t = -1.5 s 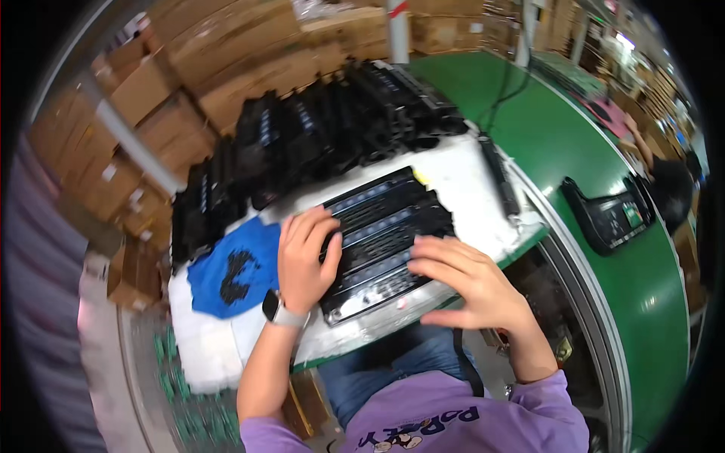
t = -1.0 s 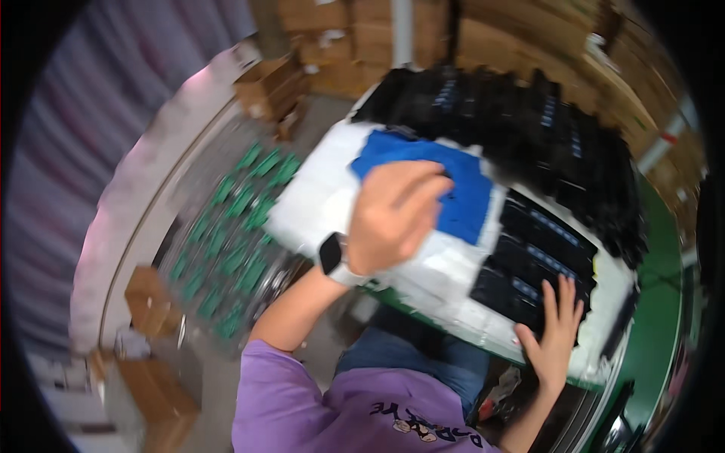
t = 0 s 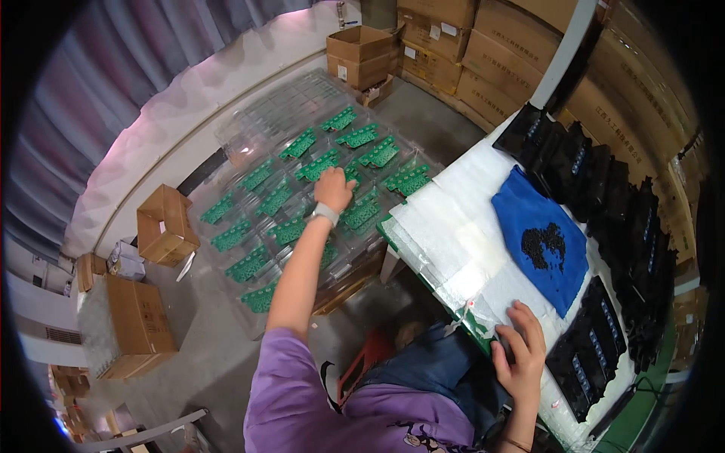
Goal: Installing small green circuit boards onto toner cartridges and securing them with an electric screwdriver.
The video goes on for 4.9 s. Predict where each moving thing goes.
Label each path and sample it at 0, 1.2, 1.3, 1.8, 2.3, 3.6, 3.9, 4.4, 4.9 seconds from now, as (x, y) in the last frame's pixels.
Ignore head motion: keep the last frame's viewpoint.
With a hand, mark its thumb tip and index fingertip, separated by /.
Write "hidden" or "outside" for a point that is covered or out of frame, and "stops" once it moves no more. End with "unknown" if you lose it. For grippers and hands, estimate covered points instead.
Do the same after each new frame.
green circuit board: hidden hidden (295, 130) (558, 335) (579, 382) (570, 375) (569, 374) (581, 376) (581, 376)
green circuit board: hidden hidden (294, 129) (561, 314) (594, 316) (585, 325) (584, 324) (591, 324) (635, 341)
green circuit board: hidden hidden (296, 130) (559, 316) (591, 314) (585, 322) (583, 322) (588, 322) (594, 316)
left hand: (355, 182)/(339, 178) (296, 147)/(290, 135) (289, 132)/(278, 118) (560, 336)/(566, 294) (600, 289)/(606, 301) (593, 305)/(594, 307) (592, 304)/(593, 305) (598, 301)/(600, 301) (602, 295)/(600, 302)
right hand: (499, 345)/(505, 332) (495, 338)/(504, 328) (498, 337)/(507, 327) (558, 368)/(560, 363) (571, 410)/(584, 399) (557, 400)/(571, 387) (556, 401)/(570, 388) (588, 373)/(603, 360) (624, 362)/(628, 359)

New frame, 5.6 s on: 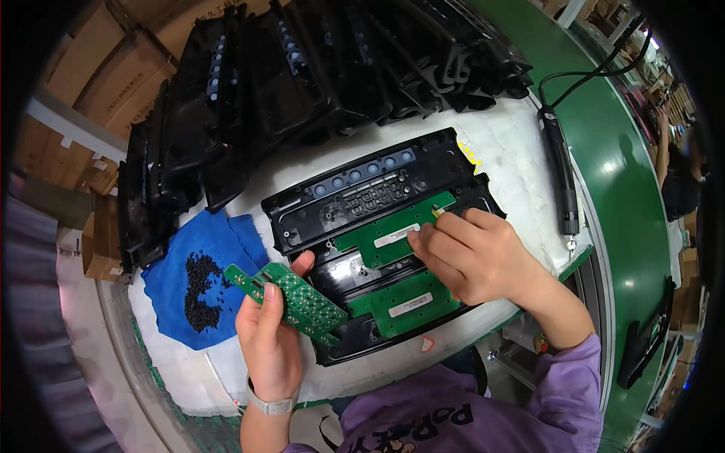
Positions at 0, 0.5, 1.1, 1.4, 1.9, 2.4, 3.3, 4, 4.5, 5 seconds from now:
black electric screwdriver: (560, 172) (560, 172) (560, 172) (560, 172) (560, 172) (560, 172) (560, 172) (560, 172) (555, 144) (567, 157)
green circuit board: (394, 232) (390, 234) (395, 233) (399, 258) stops
green circuit board: (294, 301) (297, 298) (301, 302) (274, 302) (272, 320) (394, 186) (364, 198) (355, 202) (355, 222) (355, 222)
left hand: (268, 282)/(291, 271) (272, 284)/(293, 270) (275, 288)/(297, 274) (234, 293)/(259, 284) (265, 317)/(262, 285) (311, 203)/(303, 166) (297, 219)/(314, 190) (282, 232)/(312, 201) (205, 278)/(191, 273) (176, 261)/(187, 258)
right hand: (435, 255)/(421, 236) (429, 257)/(427, 240) (437, 252)/(429, 233) (418, 237)/(408, 203) (344, 341)/(327, 316) (462, 182)/(461, 172) (421, 211)/(417, 198) (424, 202)/(417, 176) (551, 173)/(572, 160) (560, 160)/(567, 144)

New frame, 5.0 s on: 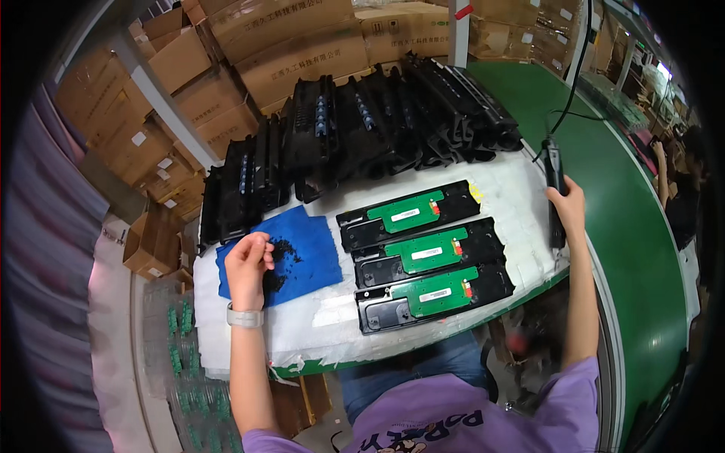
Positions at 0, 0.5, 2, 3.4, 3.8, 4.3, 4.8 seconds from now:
black electric screwdriver: (555, 190) (499, 106) (449, 114) (411, 125) (396, 133) (396, 134) (384, 146)
left hand: (260, 236)/(269, 238) (358, 200)/(367, 200) (379, 236)/(385, 231) (342, 214)/(357, 221) (353, 217)/(361, 215) (349, 217)/(358, 215) (354, 222)/(358, 217)
right hand: (548, 193)/(556, 181) (522, 113)/(471, 71) (464, 83)/(415, 84) (378, 126)/(374, 120) (362, 153)/(363, 144) (363, 157)/(365, 151) (355, 185)/(360, 175)

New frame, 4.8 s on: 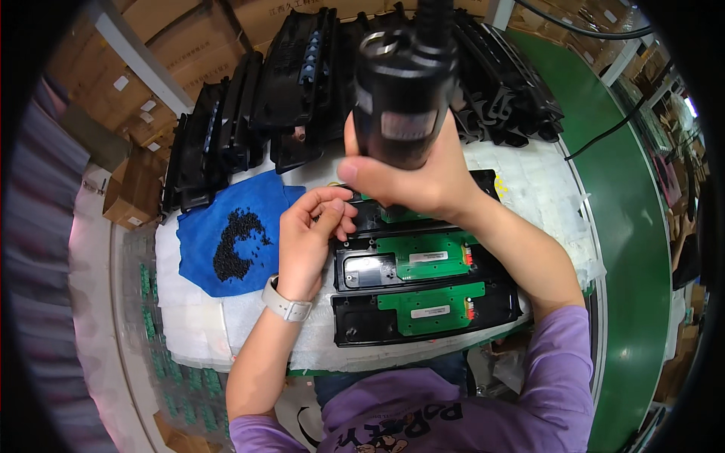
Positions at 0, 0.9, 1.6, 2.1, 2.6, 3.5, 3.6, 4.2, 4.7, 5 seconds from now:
black electric screwdriver: (402, 113) (477, 111) (417, 88) (477, 88) (525, 104) (521, 109) (520, 107) (486, 101) (438, 76) (409, 73)
left hand: (343, 202)/(349, 195) (363, 222)/(370, 211) (318, 191)/(335, 195) (349, 210)/(350, 203) (348, 210)/(360, 220) (347, 210)/(358, 235) (348, 211)/(358, 235) (324, 189)/(340, 212) (324, 188)/(332, 190) (329, 190)/(334, 186)
right hand: (347, 172)/(356, 152) (496, 38)/(453, 31) (363, 118)/(379, 123) (444, 66)/(416, 67) (560, 67)/(501, 40) (559, 78)/(494, 49) (554, 76)/(491, 49) (486, 44)/(453, 44) (391, 76)/(397, 85) (363, 93)/(378, 100)

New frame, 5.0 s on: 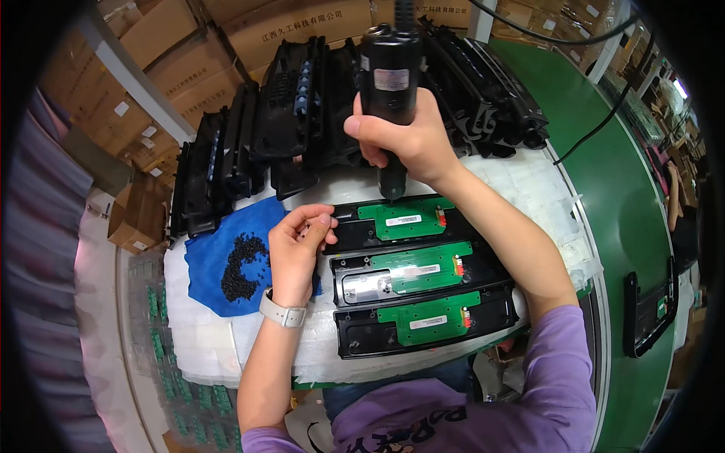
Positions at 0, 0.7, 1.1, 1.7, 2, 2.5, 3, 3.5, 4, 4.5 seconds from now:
black electric screwdriver: (391, 102) (471, 113) (461, 121) (480, 131) (479, 133) (450, 124) (437, 133) (512, 148) (505, 151) (467, 109)
left hand: (328, 213)/(332, 210) (357, 239)/(360, 228) (359, 244)/(361, 237) (358, 244)/(363, 234) (359, 244)/(369, 234) (333, 223)/(342, 215) (329, 214)/(338, 220) (372, 247)/(372, 250) (377, 253)/(379, 254) (324, 236)/(325, 220)
right hand: (350, 125)/(365, 129) (478, 69)/(432, 68) (451, 76)/(420, 79) (478, 82)/(447, 80) (479, 83)/(449, 81) (406, 153)/(408, 142) (391, 181)/(405, 179) (536, 104)/(486, 99) (523, 111)/(478, 105) (432, 111)/(436, 117)

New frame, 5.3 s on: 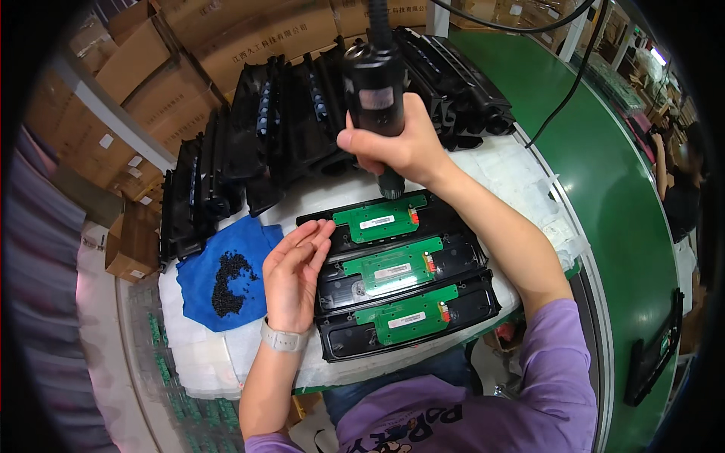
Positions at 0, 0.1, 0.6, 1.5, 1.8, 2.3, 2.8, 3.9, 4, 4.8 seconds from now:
black electric screwdriver: (378, 108) (373, 114) (414, 162) (447, 139) (441, 138) (416, 105) (399, 111) (445, 138) (441, 137) (432, 125)
left hand: (308, 243)/(315, 222) (306, 242)/(316, 223) (327, 250)/(349, 230) (353, 261)/(355, 254) (357, 267)/(354, 257) (296, 239)/(310, 221) (296, 234)/(310, 234) (357, 264)/(351, 262) (353, 265)/(348, 259) (360, 267)/(352, 224)
right hand: (343, 138)/(363, 145) (341, 151)/(359, 151) (392, 213)/(358, 175) (460, 118)/(405, 113) (415, 126)/(382, 124) (377, 116)/(381, 123) (362, 133)/(377, 139) (416, 128)/(382, 123) (419, 103)/(392, 106) (390, 149)/(396, 143)

